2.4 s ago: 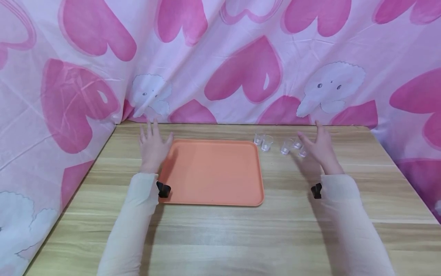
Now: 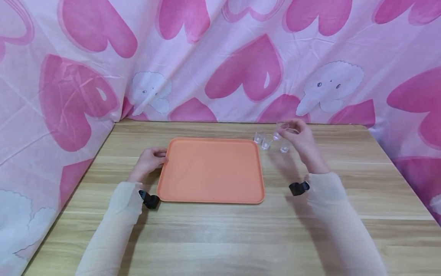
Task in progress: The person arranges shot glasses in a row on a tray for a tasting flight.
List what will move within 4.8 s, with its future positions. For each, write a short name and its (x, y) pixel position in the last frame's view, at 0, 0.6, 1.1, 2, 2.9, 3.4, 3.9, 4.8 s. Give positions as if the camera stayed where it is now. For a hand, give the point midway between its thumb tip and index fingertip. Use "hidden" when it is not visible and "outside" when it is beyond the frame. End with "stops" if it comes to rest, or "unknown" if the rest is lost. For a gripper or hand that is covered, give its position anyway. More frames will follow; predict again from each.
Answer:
clear shot glass: (278, 132) (217, 145) (189, 155) (172, 166) stops
right hand: (281, 126) (217, 140) (187, 151) (169, 165) (192, 148) (251, 124) (301, 115) (308, 134)

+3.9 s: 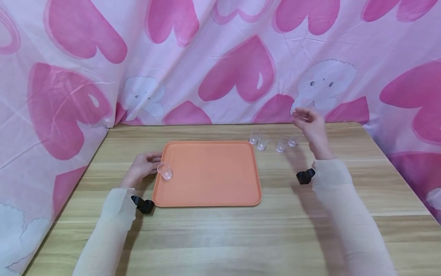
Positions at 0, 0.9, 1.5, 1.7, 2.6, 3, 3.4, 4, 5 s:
clear shot glass: (294, 140) (294, 140) (293, 141) (293, 141) (290, 120) (250, 124) (210, 145) (181, 165) (177, 171)
right hand: (294, 115) (303, 133) (297, 135) (296, 136) (294, 113) (251, 118) (208, 140) (179, 165) (181, 167)

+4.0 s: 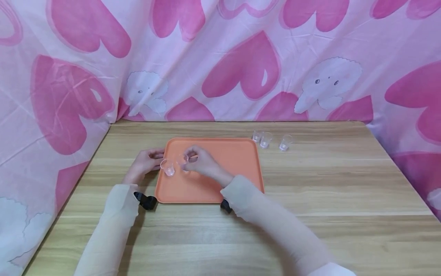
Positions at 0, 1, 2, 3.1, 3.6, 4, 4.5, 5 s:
clear shot glass: (285, 143) (285, 143) (285, 143) (285, 144) (272, 130) (224, 142) (199, 158) (192, 165)
right hand: (182, 163) (184, 164) (291, 124) (289, 140) (274, 125) (226, 136) (196, 154) (190, 164)

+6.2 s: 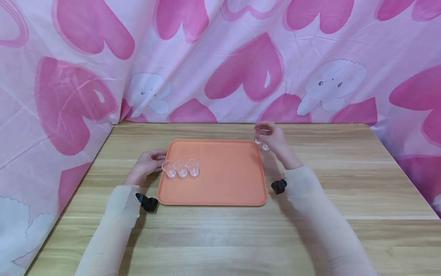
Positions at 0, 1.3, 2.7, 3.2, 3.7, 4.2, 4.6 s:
clear shot glass: (267, 146) (268, 142) (247, 139) (225, 147) (212, 157) (206, 166) (206, 168)
right hand: (256, 131) (270, 139) (250, 134) (224, 142) (210, 152) (204, 163) (204, 166)

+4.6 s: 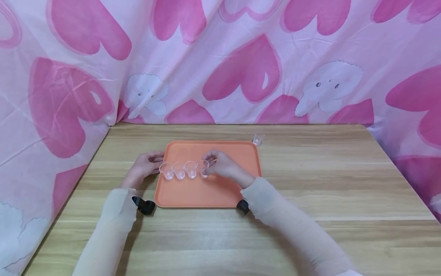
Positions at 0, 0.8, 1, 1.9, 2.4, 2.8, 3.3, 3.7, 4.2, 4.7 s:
clear shot glass: (258, 140) (258, 140) (258, 140) (258, 140) (258, 140) (258, 140) (256, 139) (258, 139) (258, 139) (241, 142)
right hand: (202, 168) (201, 167) (204, 165) (261, 129) (266, 131) (262, 134) (260, 134) (261, 134) (261, 134) (242, 138)

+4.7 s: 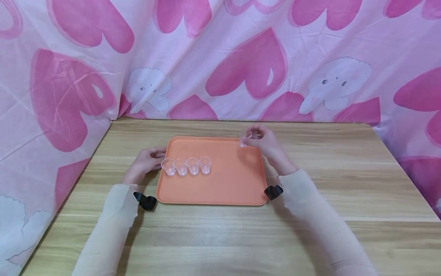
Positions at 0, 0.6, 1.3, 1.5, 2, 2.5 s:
clear shot glass: (245, 140) (227, 155) (219, 164) stops
right hand: (246, 135) (226, 152) (218, 163) (218, 164) (217, 165) (225, 162)

